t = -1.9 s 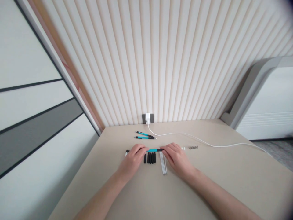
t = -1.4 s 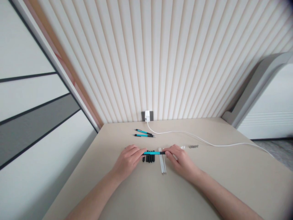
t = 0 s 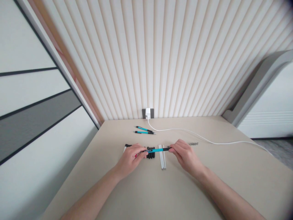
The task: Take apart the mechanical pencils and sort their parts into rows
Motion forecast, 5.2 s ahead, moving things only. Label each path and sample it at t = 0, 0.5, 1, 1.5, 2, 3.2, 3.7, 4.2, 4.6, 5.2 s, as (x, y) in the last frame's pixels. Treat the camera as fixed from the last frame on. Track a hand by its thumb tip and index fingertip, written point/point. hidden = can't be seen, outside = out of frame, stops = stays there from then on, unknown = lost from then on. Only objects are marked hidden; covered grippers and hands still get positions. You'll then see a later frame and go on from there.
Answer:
left hand: (147, 152)/(147, 157) (144, 154)/(147, 150) (144, 151)/(146, 150) (144, 151)/(146, 149) (143, 150)/(145, 149) (145, 151)/(146, 149) (145, 152)/(148, 148) (147, 153)/(148, 153) (145, 151)/(147, 150) (145, 152)/(147, 150)
right hand: (171, 150)/(169, 153) (169, 146)/(170, 159) (170, 146)/(168, 149) (171, 144)/(168, 150) (171, 144)/(169, 143) (200, 144)/(195, 140) (180, 145)/(174, 142) (165, 149)/(165, 153) (167, 150)/(163, 146) (166, 153)/(164, 148)

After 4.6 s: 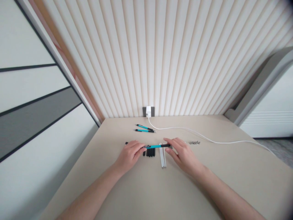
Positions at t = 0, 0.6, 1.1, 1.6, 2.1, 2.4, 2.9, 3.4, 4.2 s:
teal pencil barrel: (155, 146) (155, 148) (155, 148) (154, 148) (148, 139) (151, 142) (155, 152) (152, 154) (128, 142)
black pencil grip: (165, 145) (167, 148) (166, 147) (167, 148) (176, 143) (174, 145) hidden hidden hidden
thin white refill tube: hidden hidden hidden hidden (165, 140) (168, 140) (160, 148) (158, 153) (143, 189)
left hand: (145, 149)/(147, 148) (145, 150)/(147, 148) (145, 150)/(147, 148) (145, 150)/(147, 148) (140, 143)/(142, 142) (143, 146)/(145, 144) (149, 151)/(150, 150) (150, 150)/(151, 146) (129, 134)/(131, 130)
right hand: (167, 149)/(163, 145) (167, 151)/(165, 146) (167, 150)/(165, 146) (167, 150)/(163, 149) (175, 145)/(169, 143) (172, 147)/(170, 149) (160, 153)/(160, 161) (157, 159)/(155, 165) (148, 186)/(142, 178)

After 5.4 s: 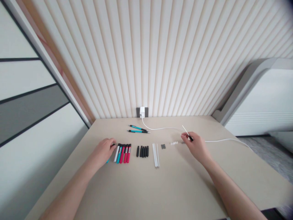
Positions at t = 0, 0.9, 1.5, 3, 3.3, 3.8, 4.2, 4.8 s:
black pencil grip: (190, 138) (188, 139) (185, 142) hidden (155, 161) (153, 159) stops
thin white refill tube: (186, 131) (181, 135) (178, 140) (157, 152) (170, 144) (158, 149) (158, 147) (160, 152)
left hand: (115, 145)/(117, 146) (113, 144)/(115, 146) (113, 145)/(116, 145) (157, 165)/(157, 168) (157, 166)/(157, 165) (155, 163)/(155, 162) stops
right hand: (182, 136)/(181, 137) (181, 139)/(180, 140) (179, 142)/(179, 144) (155, 158)/(145, 152) (168, 144)/(158, 146) (161, 148)/(165, 161) (161, 156)/(156, 151) (164, 156)/(161, 154)

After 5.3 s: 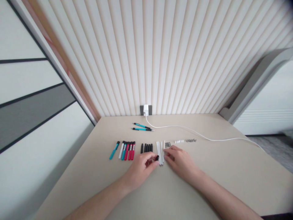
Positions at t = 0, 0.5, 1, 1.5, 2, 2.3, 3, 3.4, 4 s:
black pencil grip: (157, 158) (157, 158) (157, 158) (156, 153) (160, 154) (160, 153) (162, 143) (153, 149) (153, 149)
left hand: (159, 162)/(159, 161) (159, 162)/(159, 161) (159, 162)/(159, 160) (155, 156)/(156, 152) (157, 160)/(160, 158) (156, 159)/(158, 160) (142, 145)/(143, 145) (142, 146)/(144, 146) (146, 149)/(147, 150)
right hand: (167, 156)/(163, 154) (165, 157)/(160, 156) (166, 156)/(159, 153) (161, 159)/(157, 157) (165, 153)/(161, 151) (166, 152)/(162, 149) (167, 147)/(164, 145) (157, 153)/(155, 153) (157, 154)/(154, 153)

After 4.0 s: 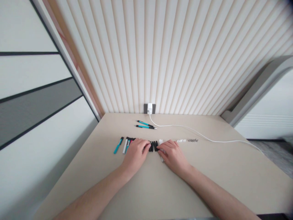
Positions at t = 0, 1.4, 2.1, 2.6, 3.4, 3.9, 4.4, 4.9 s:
left hand: (149, 146)/(150, 146) (155, 151)/(154, 152) (158, 155)/(159, 154) (153, 151)/(159, 146) (154, 151)/(160, 147) (154, 151)/(159, 148) (154, 152)/(158, 147) (147, 150)/(151, 146)
right hand: (160, 151)/(157, 150) (160, 150)/(156, 148) (162, 150)/(160, 151) (177, 143)/(176, 145) (179, 146)/(178, 148) (177, 144)/(176, 146) (177, 144)/(175, 145) (177, 144)/(173, 143)

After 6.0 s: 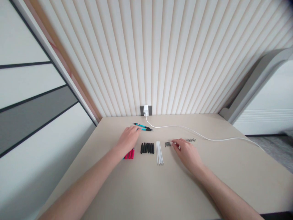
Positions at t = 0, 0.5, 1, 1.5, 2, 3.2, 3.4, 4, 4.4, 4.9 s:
teal pencil barrel: (143, 129) (142, 130) (153, 151) (153, 149) (153, 150) (155, 153) (155, 153) (153, 150) (152, 152) (148, 144)
black grip with white refill: (149, 130) (148, 130) (160, 151) (165, 149) (165, 149) (165, 153) (168, 152) (167, 149) (168, 153) (166, 145)
left hand: (137, 134)/(142, 132) (139, 130)/(140, 132) (147, 152)/(150, 150) (145, 153)/(147, 148) (146, 155)/(146, 151) (147, 156)/(147, 154) (147, 156)/(147, 154) (146, 153)/(146, 152) (146, 150)/(146, 149) (142, 144)/(142, 143)
right hand: (174, 144)/(172, 144) (175, 144)/(171, 144) (166, 151)/(163, 154) (168, 146)/(170, 158) (168, 147)/(173, 159) (165, 154)/(163, 154) (164, 156)/(162, 152) (168, 151)/(162, 149) (166, 153)/(164, 157) (168, 147)/(164, 149)

